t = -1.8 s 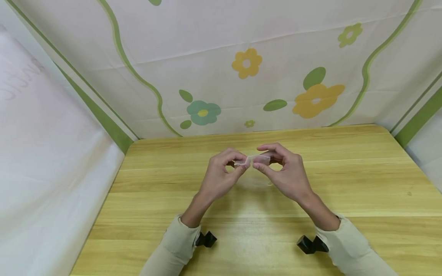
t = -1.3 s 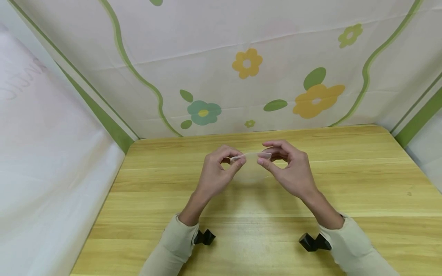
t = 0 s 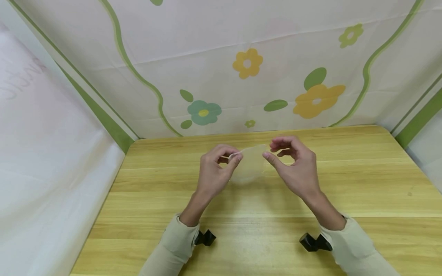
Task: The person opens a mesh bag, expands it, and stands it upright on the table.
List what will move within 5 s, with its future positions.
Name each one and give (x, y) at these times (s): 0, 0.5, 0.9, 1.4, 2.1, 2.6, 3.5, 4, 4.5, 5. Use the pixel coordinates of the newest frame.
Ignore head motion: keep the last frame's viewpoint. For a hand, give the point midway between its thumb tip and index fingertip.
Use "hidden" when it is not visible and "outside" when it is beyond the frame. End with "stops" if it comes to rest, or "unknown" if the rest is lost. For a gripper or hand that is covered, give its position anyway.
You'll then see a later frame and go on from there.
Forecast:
small white mesh drawstring bag: (249, 165) (247, 168) (252, 170) (252, 173) (251, 169) (249, 168) (255, 177) (249, 170) (251, 174) (250, 164)
left hand: (242, 156) (249, 159) (250, 155) (256, 164) (245, 158) (244, 158) (248, 165) (243, 161) (251, 163) (243, 160)
right hand: (269, 150) (257, 160) (259, 158) (260, 159) (263, 156) stops

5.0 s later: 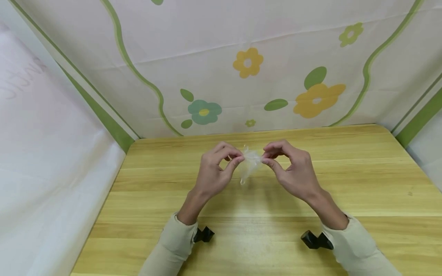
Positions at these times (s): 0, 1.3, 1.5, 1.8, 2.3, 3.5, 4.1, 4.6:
small white mesh drawstring bag: (251, 163) (249, 172) (249, 172) (250, 171) (252, 163) (247, 151) (258, 146) (251, 150)
left hand: (243, 159) (249, 165) (249, 166) (249, 162) (252, 164) (243, 161) (243, 159) (241, 162)

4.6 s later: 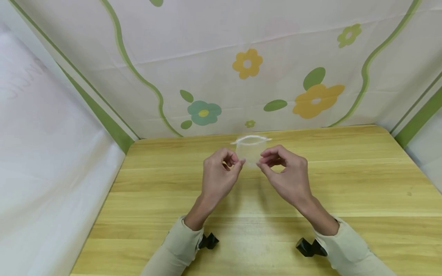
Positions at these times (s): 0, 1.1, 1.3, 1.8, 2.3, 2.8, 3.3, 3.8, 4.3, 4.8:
small white mesh drawstring bag: (251, 150) (244, 148) (249, 153) (252, 153) (252, 151) (250, 150) (251, 144) (256, 141) (252, 141) (252, 145)
left hand: (240, 162) (237, 157) (238, 157) (243, 155) (242, 157) (236, 156) (240, 153) (242, 153) (238, 151) (237, 151)
right hand: (261, 161) (259, 161) (264, 160) (266, 155) (264, 160) (266, 159) (269, 152) stops

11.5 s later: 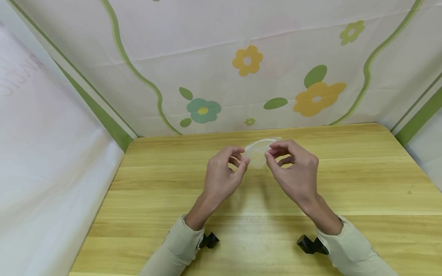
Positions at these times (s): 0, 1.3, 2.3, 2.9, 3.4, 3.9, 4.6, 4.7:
right hand: (269, 152) (268, 152) (264, 156) (262, 159) (264, 158) (267, 148) (270, 144) (269, 144)

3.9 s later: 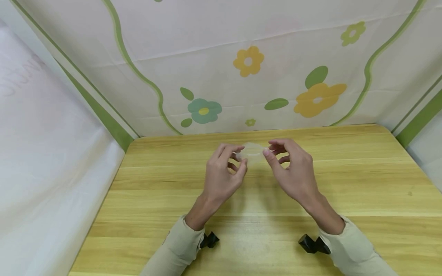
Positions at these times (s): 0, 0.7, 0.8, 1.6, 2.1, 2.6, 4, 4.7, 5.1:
small white mesh drawstring bag: (253, 153) (256, 152) (256, 152) (254, 147) (255, 140) (250, 142) (256, 151) (254, 154) (252, 155)
left hand: (245, 155) (250, 158) (250, 158) (248, 155) (248, 153) (233, 141) (242, 149) (239, 147) (238, 148)

